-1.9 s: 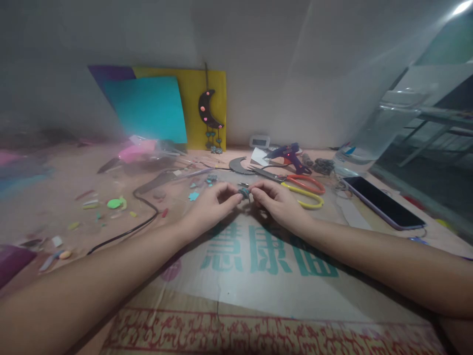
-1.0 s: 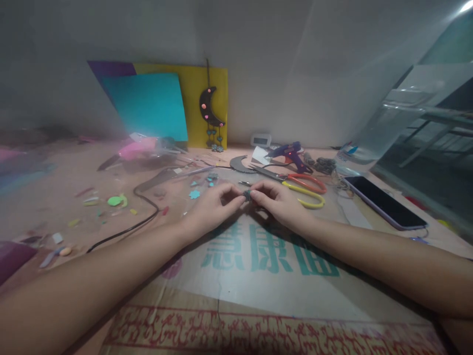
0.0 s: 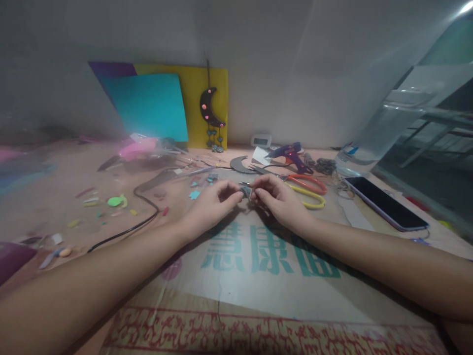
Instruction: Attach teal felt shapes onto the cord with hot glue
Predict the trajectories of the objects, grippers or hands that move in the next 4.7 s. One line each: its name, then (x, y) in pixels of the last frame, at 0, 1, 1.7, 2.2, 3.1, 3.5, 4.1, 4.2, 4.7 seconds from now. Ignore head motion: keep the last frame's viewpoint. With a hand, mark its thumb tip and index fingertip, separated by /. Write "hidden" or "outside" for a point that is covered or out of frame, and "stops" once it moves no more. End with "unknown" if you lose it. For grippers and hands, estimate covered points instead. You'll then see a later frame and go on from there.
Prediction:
right hand: (255, 190)/(253, 188) (249, 194)/(248, 199) (245, 201)/(249, 194) (249, 192)/(248, 198) (284, 159)/(282, 172) (248, 212)/(244, 201) (250, 200)/(249, 204) (251, 199)/(249, 203) (252, 195)/(251, 204)

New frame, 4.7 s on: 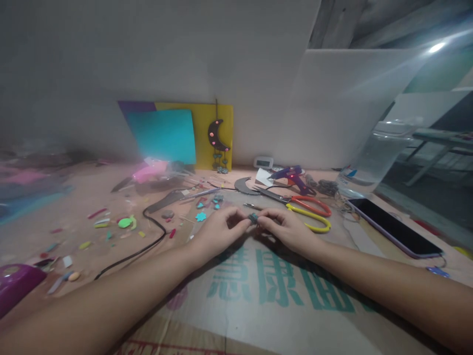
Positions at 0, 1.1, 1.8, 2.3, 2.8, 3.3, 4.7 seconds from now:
teal felt shape on a cord: (253, 218) (253, 217) (249, 211) (251, 214) (251, 214) (251, 215) (245, 211)
dark blue hot glue gun: (290, 175) (290, 175) (290, 175) (290, 175) (294, 167) (322, 154) (286, 221)
left hand: (249, 221)/(247, 226) (250, 221)/(248, 225) (246, 213)/(245, 218) (248, 216)/(247, 219) (247, 216)/(246, 220) (248, 217)/(246, 221) (242, 213)/(240, 217)
right hand: (256, 218)/(256, 227) (257, 221)/(255, 227) (273, 213)/(266, 207) (301, 184)/(301, 175) (302, 183)/(301, 175) (306, 166)/(307, 174) (279, 226)/(285, 228)

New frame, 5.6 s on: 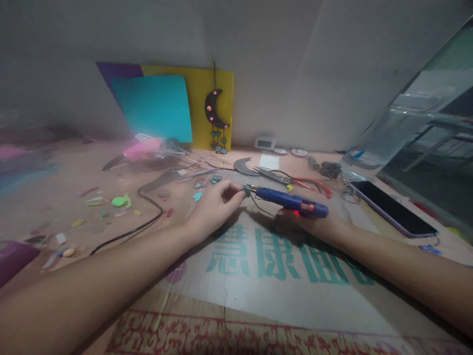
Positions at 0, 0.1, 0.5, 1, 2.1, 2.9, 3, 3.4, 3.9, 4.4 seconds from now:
dark blue hot glue gun: (291, 201) (291, 201) (291, 202) (292, 200) (292, 201) (293, 201) (293, 201) (293, 200) (312, 170) (324, 149)

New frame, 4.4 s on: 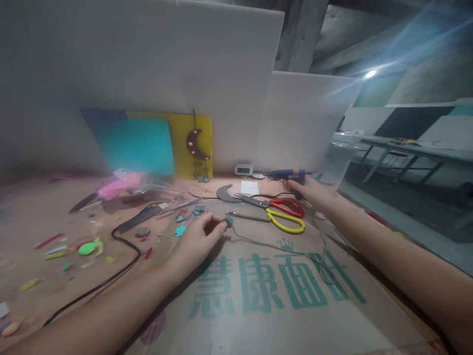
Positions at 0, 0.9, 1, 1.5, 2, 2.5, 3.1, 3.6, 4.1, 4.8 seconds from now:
teal felt shape on a cord: (228, 221) (230, 222) (230, 221) (226, 217) (227, 217) (226, 218) (227, 218) (214, 206) (204, 200) (226, 215)
dark blue hot glue gun: (290, 176) (265, 178) stops
left hand: (226, 223)/(223, 228) (226, 223)/(224, 228) (225, 223)/(224, 228) (223, 218)/(222, 224) (223, 220)/(222, 225) (223, 220)/(222, 224) (224, 220)/(223, 224) (212, 210)/(211, 212) (204, 204)/(205, 208) (222, 219)/(221, 223)
right hand: (286, 180)/(287, 182) (271, 190)/(275, 186) (269, 191)/(268, 186) (227, 232)/(225, 215) (236, 220)/(238, 221) (234, 223)/(233, 215) (235, 222)/(233, 222) (256, 233)/(241, 218) (251, 247)/(231, 221) (231, 223)/(230, 211)

